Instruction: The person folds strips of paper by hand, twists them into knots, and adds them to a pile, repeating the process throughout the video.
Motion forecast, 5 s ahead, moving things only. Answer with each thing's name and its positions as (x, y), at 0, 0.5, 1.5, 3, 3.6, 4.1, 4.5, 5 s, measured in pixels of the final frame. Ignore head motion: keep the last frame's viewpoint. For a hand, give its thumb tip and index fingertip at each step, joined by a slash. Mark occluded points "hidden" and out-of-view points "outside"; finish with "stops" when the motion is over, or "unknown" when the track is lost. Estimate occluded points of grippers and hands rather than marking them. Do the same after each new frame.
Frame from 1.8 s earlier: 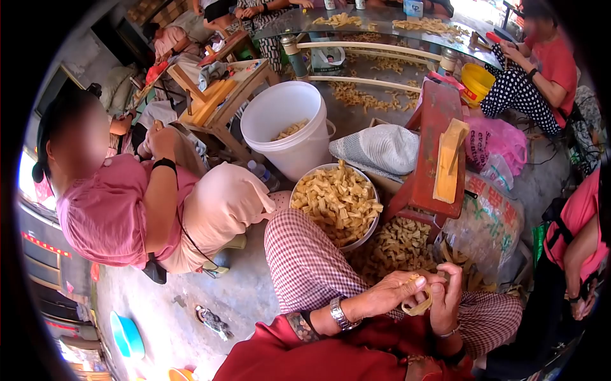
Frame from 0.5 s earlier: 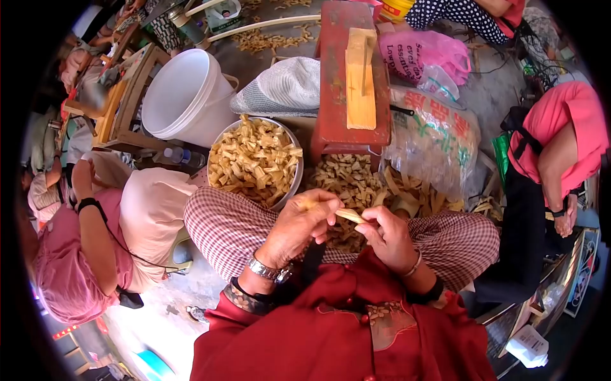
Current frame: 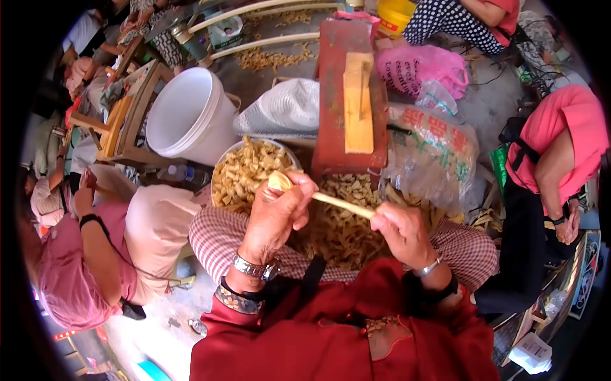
long tan paper strip: (344, 205) (383, 120) (378, 239) (355, 271) (366, 257) (349, 248) (338, 248) (354, 150)
left hand: (306, 186)/(308, 185) (348, 95)/(348, 99) (358, 246)/(360, 256) (355, 275)/(367, 252) (313, 233)/(341, 246) (330, 231)/(341, 237) (328, 234)/(326, 236) (319, 136)/(319, 139)
right hand: (375, 218)/(379, 223) (399, 129)/(403, 137) (315, 318)/(316, 309) (360, 262)/(352, 257) (386, 256)/(393, 256) (370, 251)/(372, 249) (342, 257)/(350, 256) (385, 156)/(389, 166)

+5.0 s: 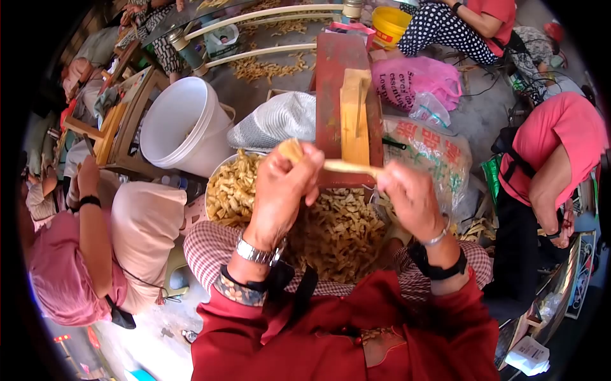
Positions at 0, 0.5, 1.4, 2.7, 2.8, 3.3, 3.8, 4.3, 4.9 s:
long tan paper strip: (351, 169) (388, 161) (374, 253) (359, 284) (357, 284) (349, 277) (341, 277) (361, 279) (356, 281)
left hand: (317, 155)/(317, 158) (331, 142)/(326, 149) (354, 259)/(359, 271) (352, 288)/(362, 263) (355, 293)/(366, 263) (356, 283)/(362, 255) (338, 260)/(359, 269) (330, 258)/(348, 273) (317, 252)/(334, 265)
right hand: (382, 175)/(385, 184) (398, 172)/(399, 178) (302, 354)/(309, 344) (367, 274)/(360, 271) (367, 275)/(360, 272) (361, 268)/(358, 267) (350, 270)/(358, 244) (383, 272)/(392, 272) (374, 289)/(387, 286)

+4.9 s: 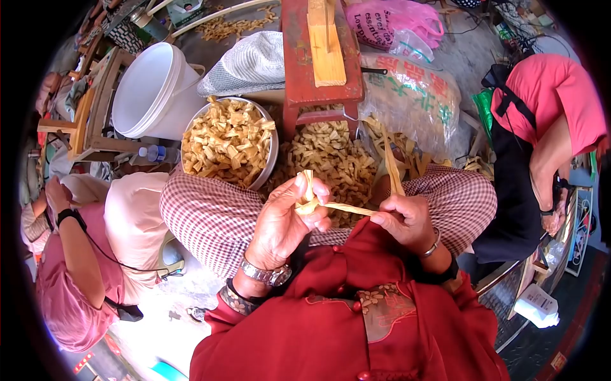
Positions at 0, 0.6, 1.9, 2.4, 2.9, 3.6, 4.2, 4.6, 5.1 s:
long tan paper strip: (347, 209) (350, 198) (334, 29) (352, 45) (370, 146) (388, 113) (348, 153) (351, 151) (349, 140)
left hand: (296, 175)/(319, 190) (318, 181)/(321, 185) (312, 19)/(310, 25) (313, 48)/(307, 67) (359, 141)/(371, 165) (317, 177)/(318, 162) (342, 142)/(335, 133) (364, 145)/(357, 125) (283, 116)/(317, 126)
right hand: (371, 218)/(385, 215) (379, 206)/(385, 200) (359, 37)/(365, 38) (367, 52)/(372, 57) (312, 256)/(316, 245) (365, 142)/(377, 132) (351, 150)/(350, 146) (355, 144)/(353, 134) (375, 140)/(380, 142)

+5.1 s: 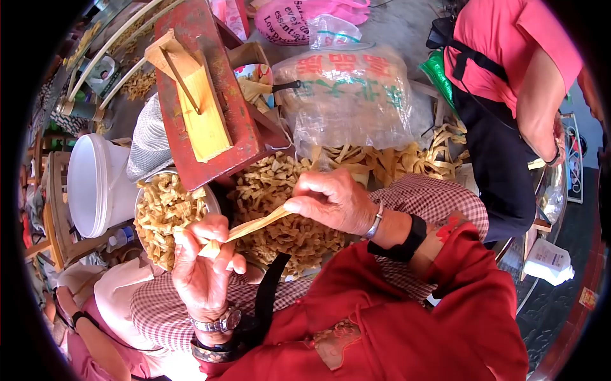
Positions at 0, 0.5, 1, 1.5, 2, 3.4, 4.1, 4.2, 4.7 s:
long tan paper strip: (254, 226) (256, 227) (239, 234) (225, 241) (173, 72) (226, 202) (214, 258) (200, 259) (214, 252)
left hand: (174, 233)/(210, 230) (227, 212)/(235, 209) (208, 224)/(230, 223) (185, 241)/(186, 240) (135, 81)/(141, 88) (175, 284)/(202, 257) (215, 253)/(198, 245) (201, 254)/(192, 242) (218, 249)/(192, 200)
right hand: (289, 207)/(300, 200) (280, 203)/(280, 201) (255, 236)/(259, 230) (252, 234)/(265, 230) (206, 49)/(230, 50) (220, 334)/(198, 312) (204, 240)/(217, 234) (200, 249)/(209, 227) (202, 237)/(214, 225)

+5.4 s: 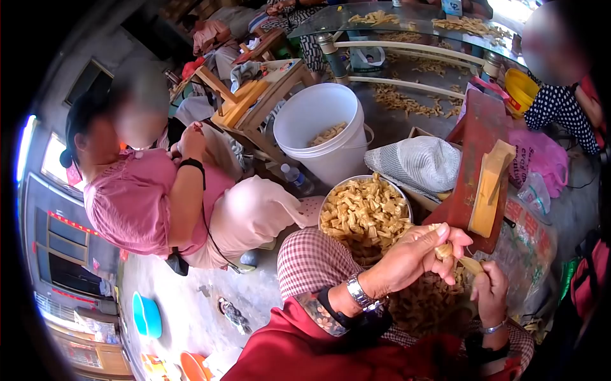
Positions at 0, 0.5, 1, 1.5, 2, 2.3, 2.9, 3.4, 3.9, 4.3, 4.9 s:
long tan paper strip: (468, 264) (456, 257) (457, 262) (496, 189) (500, 209) (471, 272) (488, 266) (449, 288) (457, 283) (455, 278) (460, 270)
left hand: (442, 225)/(466, 244) (450, 239)/(450, 248) (445, 238)/(444, 246) (483, 171)/(485, 178) (475, 193)/(466, 204) (453, 271)/(437, 289) (460, 274)/(455, 287) (454, 277)/(449, 266) (461, 278)/(470, 256) (467, 281)/(475, 266) (435, 224)/(458, 248)
right hand: (479, 272)/(478, 277) (463, 269)/(463, 261) (467, 273)/(468, 287) (511, 198)/(516, 202) (509, 222)/(509, 222) (431, 299)/(435, 299) (465, 286)/(466, 277) (458, 275)/(451, 276) (465, 280)/(460, 276) (464, 277)/(456, 270) (479, 275)/(479, 282)

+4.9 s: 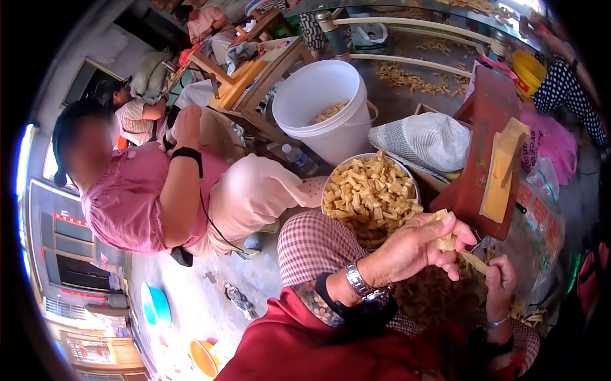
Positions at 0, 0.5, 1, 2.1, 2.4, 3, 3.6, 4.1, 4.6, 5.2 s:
long tan paper strip: (472, 260) (461, 252) (504, 210) (476, 274) (487, 255) (475, 255) (479, 263) (476, 275) (476, 252) (467, 254)
left hand: (447, 210)/(471, 237) (465, 241)/(463, 246) (487, 185)/(490, 188) (472, 264)/(455, 288) (475, 265)/(472, 272) (469, 256)/(474, 247) (482, 268)/(499, 243) (485, 248)/(494, 269) (469, 215)/(484, 238) (463, 217)/(456, 224)
right hand: (491, 265)/(490, 272) (465, 262)/(461, 260) (520, 223)/(519, 233) (419, 318)/(432, 316) (430, 304)/(436, 304) (482, 245)/(473, 263) (503, 251)/(483, 252) (510, 260)/(496, 240) (486, 259)/(492, 262) (488, 255)/(488, 255)

